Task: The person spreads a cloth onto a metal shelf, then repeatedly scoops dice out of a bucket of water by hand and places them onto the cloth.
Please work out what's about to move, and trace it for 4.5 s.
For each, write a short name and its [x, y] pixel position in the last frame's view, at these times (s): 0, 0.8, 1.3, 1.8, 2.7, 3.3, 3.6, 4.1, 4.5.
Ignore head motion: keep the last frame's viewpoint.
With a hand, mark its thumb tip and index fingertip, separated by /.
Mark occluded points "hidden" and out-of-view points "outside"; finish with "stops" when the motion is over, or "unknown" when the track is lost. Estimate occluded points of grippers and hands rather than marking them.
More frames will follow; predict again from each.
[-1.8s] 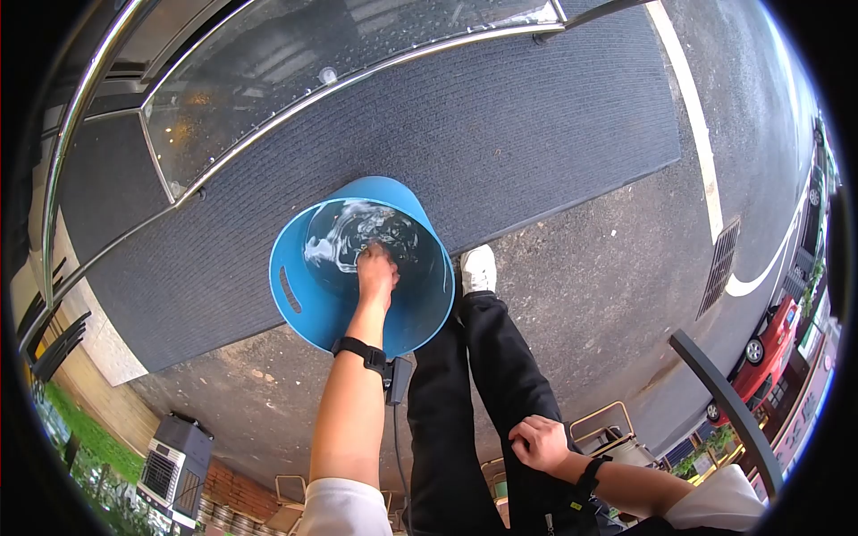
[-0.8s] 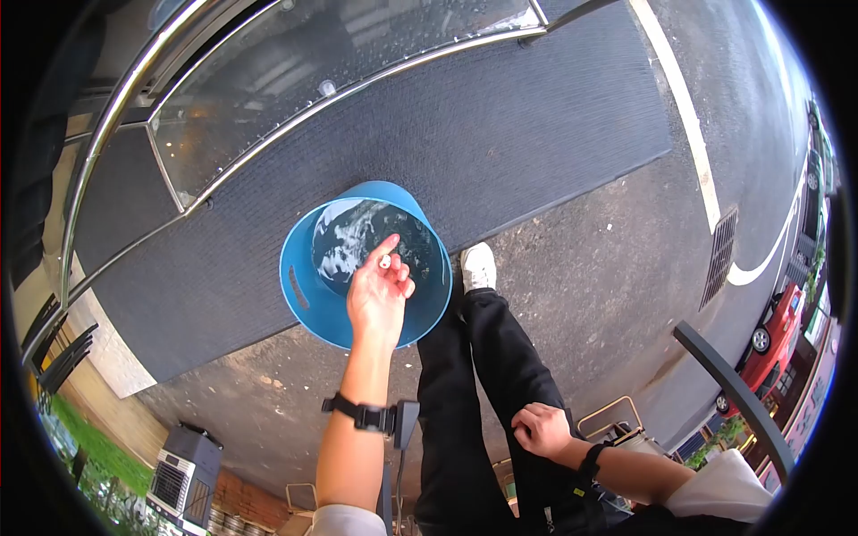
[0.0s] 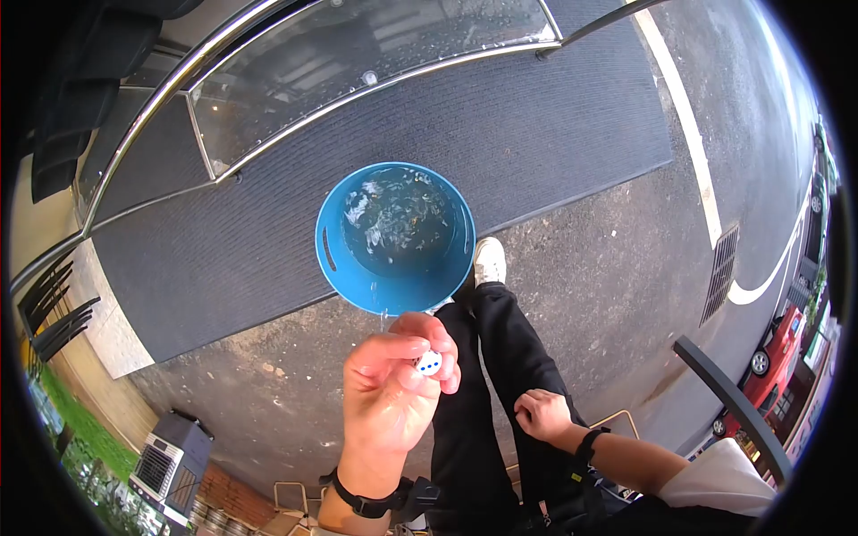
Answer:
single white die: [428, 362] [401, 354] [403, 350] [451, 345] [472, 358] hidden hidden hidden hidden
left hand: [402, 379]/[413, 319] [356, 347]/[396, 332] [346, 338]/[393, 349] [401, 319]/[460, 319] [440, 350]/[497, 344] unknown
right hand: [520, 410]/[523, 410] [518, 411]/[520, 411] [521, 407]/[524, 408] [531, 401]/[533, 401] [534, 399]/[536, 400] [550, 409]/[548, 405] [590, 409]/[592, 401] [556, 398]/[555, 393] [530, 388]/[528, 384]

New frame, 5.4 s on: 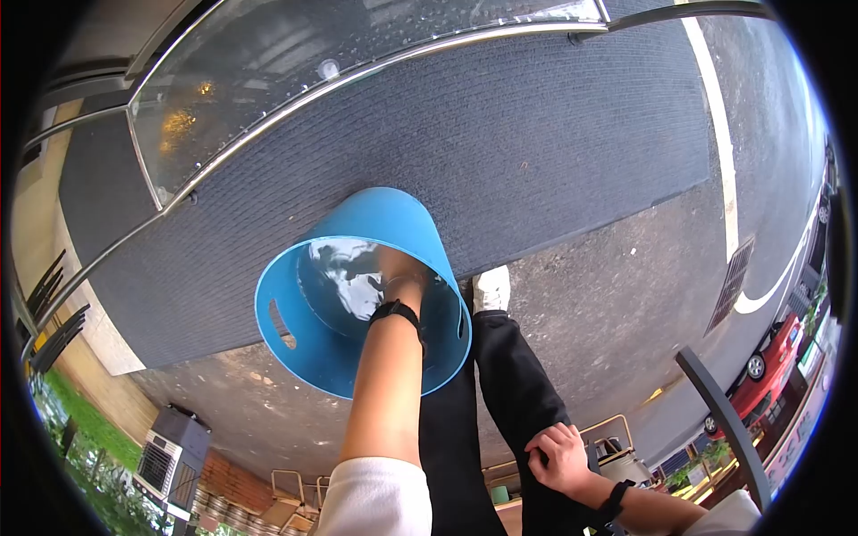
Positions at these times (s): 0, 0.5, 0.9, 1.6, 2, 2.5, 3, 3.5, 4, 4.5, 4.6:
bunch of three white dice: hidden hidden [404, 261] [378, 492] [376, 529] [383, 406] [391, 329] [396, 282] [391, 282] stops
left hand: [417, 239]/[406, 237] [414, 246]/[407, 241] [424, 259]/[410, 245] [302, 487]/[386, 442] [311, 523]/[401, 468] [374, 301]/[382, 305] [384, 266]/[391, 289] [394, 271]/[406, 278] [389, 265]/[398, 262] [376, 259]/[380, 280] [378, 257]/[377, 281]
right hand: [536, 453]/[533, 452] [533, 453]/[531, 452] [522, 463]/[522, 461] [510, 470]/[510, 470] [509, 470]/[509, 471] [510, 469]/[511, 469] stops

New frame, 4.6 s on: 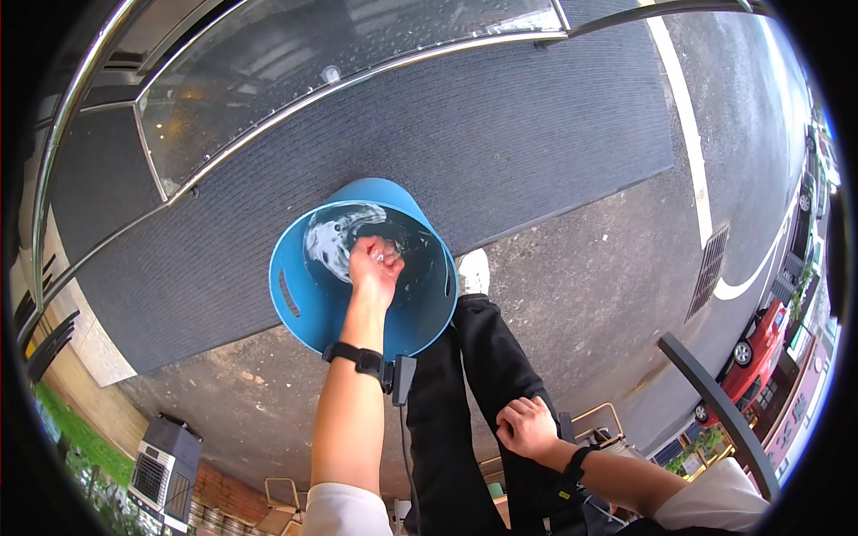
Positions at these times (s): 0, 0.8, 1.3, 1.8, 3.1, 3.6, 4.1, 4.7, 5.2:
bunch of three white dice: [379, 256] [366, 364] hidden hidden hidden hidden hidden hidden hidden
left hand: [372, 234]/[372, 254] [292, 327]/[340, 358] [368, 292]/[357, 302] unknown
right hand: [504, 425]/[505, 424] [501, 427]/[503, 428] [498, 429]/[502, 429] [535, 454]/[534, 445] [510, 429]/[506, 418] [517, 413]/[513, 406] [518, 406]/[514, 400] stops

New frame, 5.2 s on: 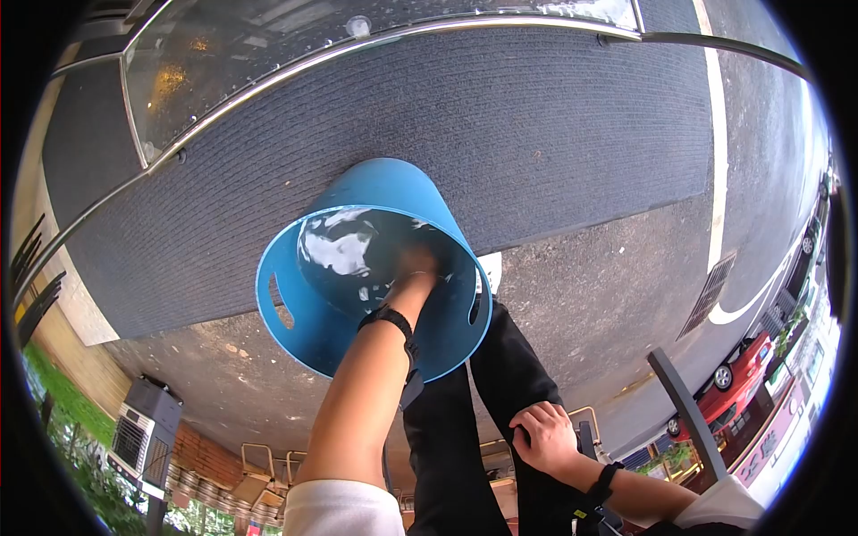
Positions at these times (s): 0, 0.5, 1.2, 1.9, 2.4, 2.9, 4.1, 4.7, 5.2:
left hand: [434, 257]/[426, 253] [437, 267]/[435, 256] [437, 257]/[426, 255] [332, 260]/[349, 295] [361, 272]/[361, 257] [428, 273]/[447, 297] [359, 296]/[378, 315] [375, 277]/[372, 269] [377, 276]/[367, 271]
right hand: [521, 431]/[519, 427] [519, 431]/[516, 428] [516, 432]/[514, 431] [506, 437]/[506, 437] [497, 440]/[497, 440] [495, 439]/[493, 440] [500, 441]/[501, 442] [514, 438]/[516, 437] [525, 432]/[526, 431]

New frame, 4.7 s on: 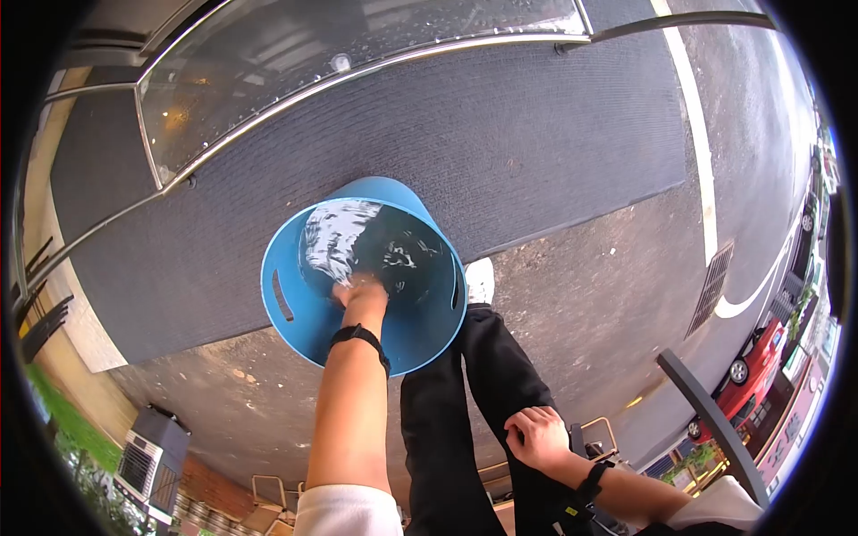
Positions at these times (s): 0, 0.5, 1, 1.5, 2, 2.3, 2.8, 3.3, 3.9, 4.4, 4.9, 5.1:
handful of white dice: hidden hidden hidden hidden hidden hidden [396, 304] [366, 265] hidden hidden hidden hidden
left hand: [371, 287]/[368, 281] [373, 287]/[364, 283] [382, 277]/[368, 268] [372, 289]/[359, 266] [403, 287]/[374, 276] [419, 265]/[411, 282] [363, 283]/[419, 293] [365, 240]/[372, 228] [391, 269]/[384, 267] [419, 262]/[412, 252] [417, 279]/[410, 263] [408, 275]/[397, 260]
right hand: [513, 430]/[514, 429] [522, 422]/[523, 421] [523, 419]/[525, 418] [520, 420]/[522, 419] [514, 422]/[516, 422] [509, 429]/[511, 428] [500, 438]/[503, 438] [497, 440]/[500, 440] [499, 434]/[500, 433] stops

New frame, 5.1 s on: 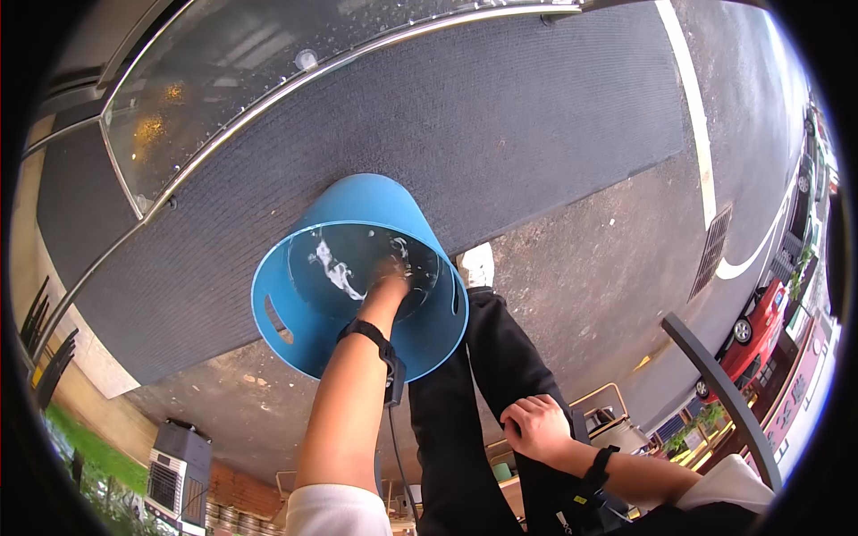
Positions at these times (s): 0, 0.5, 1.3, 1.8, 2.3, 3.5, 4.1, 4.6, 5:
handful of white dice: hidden [360, 281] [311, 332] [277, 368] [302, 357] [367, 336] outside hidden hidden
left hand: [405, 270]/[393, 255] [363, 245]/[366, 250] [231, 335]/[265, 369] [248, 343]/[259, 329] [275, 324]/[303, 350] [337, 313]/[363, 318] outside unknown
right hand: [511, 422]/[511, 421] [509, 424]/[510, 423] [501, 428]/[503, 428] [500, 427]/[500, 426] [503, 421]/[503, 420] [513, 427]/[511, 426] [537, 447]/[534, 445] [582, 465]/[578, 459] [569, 471]/[565, 463]

